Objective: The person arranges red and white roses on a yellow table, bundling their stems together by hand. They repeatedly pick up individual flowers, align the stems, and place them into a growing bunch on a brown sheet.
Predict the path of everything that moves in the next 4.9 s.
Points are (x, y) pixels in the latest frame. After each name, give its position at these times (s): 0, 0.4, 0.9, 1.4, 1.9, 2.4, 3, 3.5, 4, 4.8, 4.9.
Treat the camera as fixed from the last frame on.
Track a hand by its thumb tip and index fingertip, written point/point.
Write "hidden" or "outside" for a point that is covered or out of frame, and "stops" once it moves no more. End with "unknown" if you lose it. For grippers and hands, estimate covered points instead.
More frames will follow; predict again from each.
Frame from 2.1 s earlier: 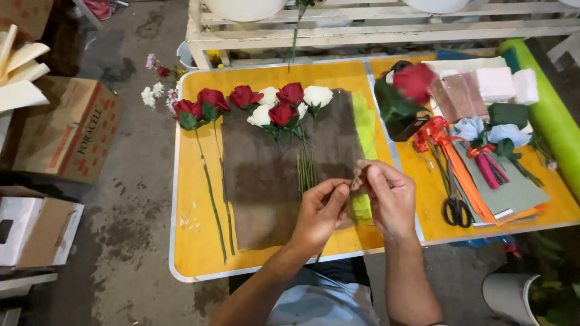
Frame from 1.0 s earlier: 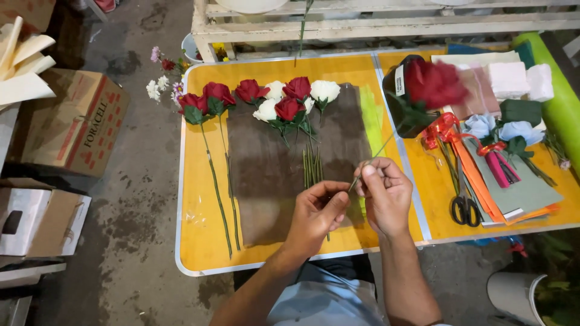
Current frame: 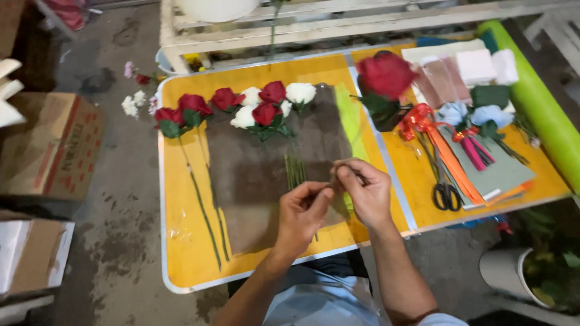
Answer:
red rose with long stem: (385, 77) (371, 85) (345, 97) (323, 104) (345, 107) (378, 51) (409, 65) (386, 66) (366, 58) (375, 67) (386, 72)
strip of clear tape: hidden hidden (403, 91) (406, 103) (402, 106) (405, 107) (348, 177) (316, 179) (309, 175) (315, 177) (313, 177)
left hand: (331, 194)/(332, 190) (318, 194)/(321, 192) (312, 202)/(313, 203) (303, 208)/(305, 208) (316, 205)/(316, 209) (341, 171)/(340, 173) (337, 176)/(338, 171) (313, 187)/(314, 176) (298, 183)/(302, 173) (313, 184)/(311, 176) (309, 181)/(313, 178)
right hand: (340, 167)/(337, 164) (410, 91)/(401, 104) (405, 88)/(409, 98) (411, 103)/(411, 109) (402, 112)/(400, 117) (403, 111)/(402, 120) (353, 183)/(347, 182) (316, 181)/(318, 186) stops

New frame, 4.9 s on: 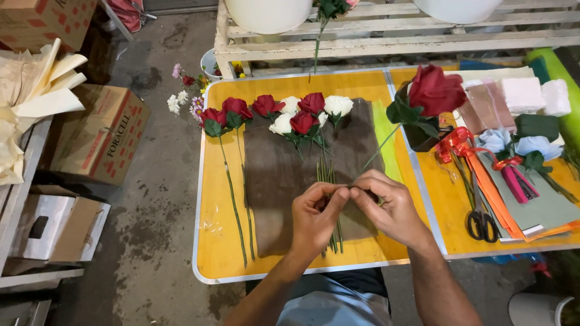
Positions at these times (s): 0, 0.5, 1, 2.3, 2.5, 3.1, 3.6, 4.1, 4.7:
red rose with long stem: (434, 92) (417, 89) (409, 87) (339, 58) (339, 59) (353, 65) (342, 63) (350, 63) (324, 61)
strip of clear tape: (349, 187) (343, 187) (337, 193) (332, 178) (326, 179) stops
left hand: (345, 190)/(348, 187) (337, 188)/(335, 188) (337, 203)/(330, 191) (316, 184)/(308, 179) (327, 187)/(318, 178) (316, 179)/(321, 183) (315, 185)/(319, 181) (320, 190)/(317, 179) (327, 190)/(321, 187)
right hand: (351, 189)/(350, 195) (345, 199)/(342, 192) (342, 198)/(339, 170) (341, 188)/(342, 182) (334, 186)/(336, 180) (330, 188)/(334, 188) (332, 184)/(332, 186) (332, 183)/(330, 182) (330, 178)/(328, 176)

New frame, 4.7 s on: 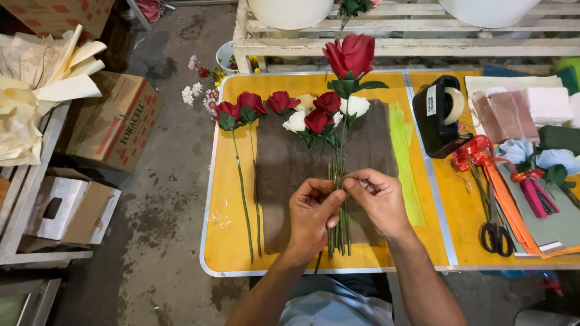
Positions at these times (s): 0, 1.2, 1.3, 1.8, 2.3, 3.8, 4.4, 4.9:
red rose with long stem: (350, 59) (376, 67) (382, 64) (362, 73) (304, 103) (238, 100) stops
red rose with thin stem: (327, 102) (327, 102) (327, 102) (327, 102) hidden (341, 97) (345, 161) (270, 188)
left hand: (341, 191)/(335, 187) (345, 194)/(343, 191) (349, 199)/(343, 194) (341, 199)/(342, 197) (313, 214)/(314, 209) (229, 199)/(231, 193) (305, 225)/(306, 226) (304, 220)/(306, 220)
right hand: (345, 178)/(343, 177) (347, 179)/(346, 177) (347, 181)/(349, 180) (347, 185)/(345, 191) (313, 199)/(309, 203) (342, 146)/(344, 145) (324, 228)/(330, 223) (329, 220)/(328, 215)

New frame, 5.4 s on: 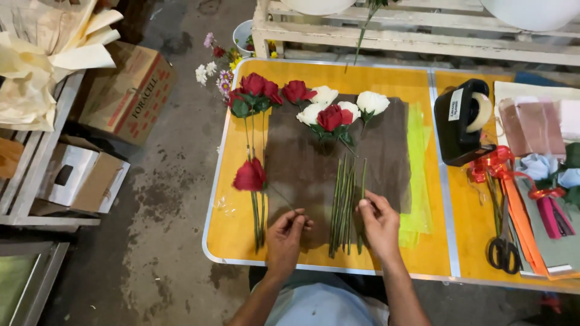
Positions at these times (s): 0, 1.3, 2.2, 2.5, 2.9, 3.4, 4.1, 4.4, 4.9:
red rose with thin stem: (250, 176) (232, 133) (247, 130) (272, 107) (292, 107) (310, 92) (312, 108) (308, 116) (293, 121)
green stem stick: (362, 205) (366, 223) (364, 227) (358, 231) (355, 238) (346, 225) (339, 231) (329, 239) (324, 234)
left hand: (302, 217)/(306, 213) (325, 183)/(326, 183) (329, 187)/(329, 189) (332, 179)/(332, 181) (337, 180)/(335, 188) (327, 164)/(333, 165) (328, 168)/(329, 181) (320, 170)/(316, 182) (309, 178)/(314, 184)
right hand: (364, 201)/(363, 193) (360, 225)/(360, 215) (358, 230)/(359, 219) (353, 235)/(354, 225) (350, 237)/(351, 229) (345, 227)/(344, 220) (340, 230)/(336, 221) (331, 232)/(325, 225) (326, 232)/(320, 224)

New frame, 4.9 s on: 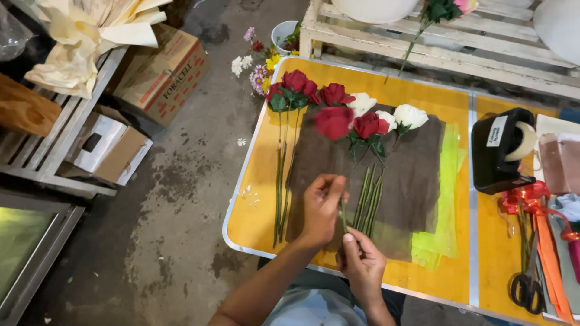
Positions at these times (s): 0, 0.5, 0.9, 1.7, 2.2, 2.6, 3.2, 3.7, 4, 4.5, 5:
red rose with thin stem: (333, 122) (320, 135) (355, 133) (347, 127) (323, 122) (318, 126) (321, 89) (305, 75) (311, 79) (310, 74) (325, 81)
green stem stick: (347, 239) (337, 248) (348, 255) (362, 252) (342, 253) (331, 251) (305, 207) (286, 172) (286, 169) (289, 162) (301, 166)
left hand: (342, 180)/(345, 187) (327, 192)/(326, 199) (346, 193)/(345, 200) (361, 196)/(360, 192) (340, 192)/(342, 189) (331, 192)/(331, 192) (280, 176)/(271, 164) (272, 179)/(267, 164) (285, 181)/(277, 167) (275, 175)/(265, 154) (307, 179)/(307, 168)
right hand: (348, 238)/(342, 229) (335, 254)/(334, 245) (348, 256)/(345, 246) (360, 255)/(359, 240) (347, 249)/(340, 237) (337, 247)/(332, 233) (309, 207)/(312, 193) (291, 168)/(296, 153) (287, 167)/(292, 151) (283, 163)/(286, 153) (381, 157)/(383, 161)

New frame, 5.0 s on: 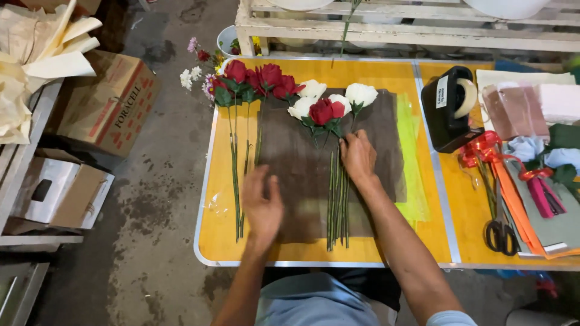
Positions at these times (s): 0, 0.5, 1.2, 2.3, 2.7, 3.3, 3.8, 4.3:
red rose with loose petal: (325, 111) (316, 128) (284, 116) (284, 103) (292, 75) (322, 86) (325, 89) (319, 92)
green stem stick: (343, 197) (343, 197) (343, 197) (352, 176) (396, 163) (390, 151) stops
left hand: (270, 177)/(268, 166) (340, 156)/(340, 153) (308, 134)/(313, 129) (318, 132)/(319, 123) (347, 111)/(349, 110) (366, 116)/(368, 110) stops
right hand: (342, 141)/(345, 144) (338, 167)/(338, 163) (338, 162)/(344, 162) (355, 154)/(358, 146) (398, 147)/(406, 147) (382, 139)/(385, 133) stops

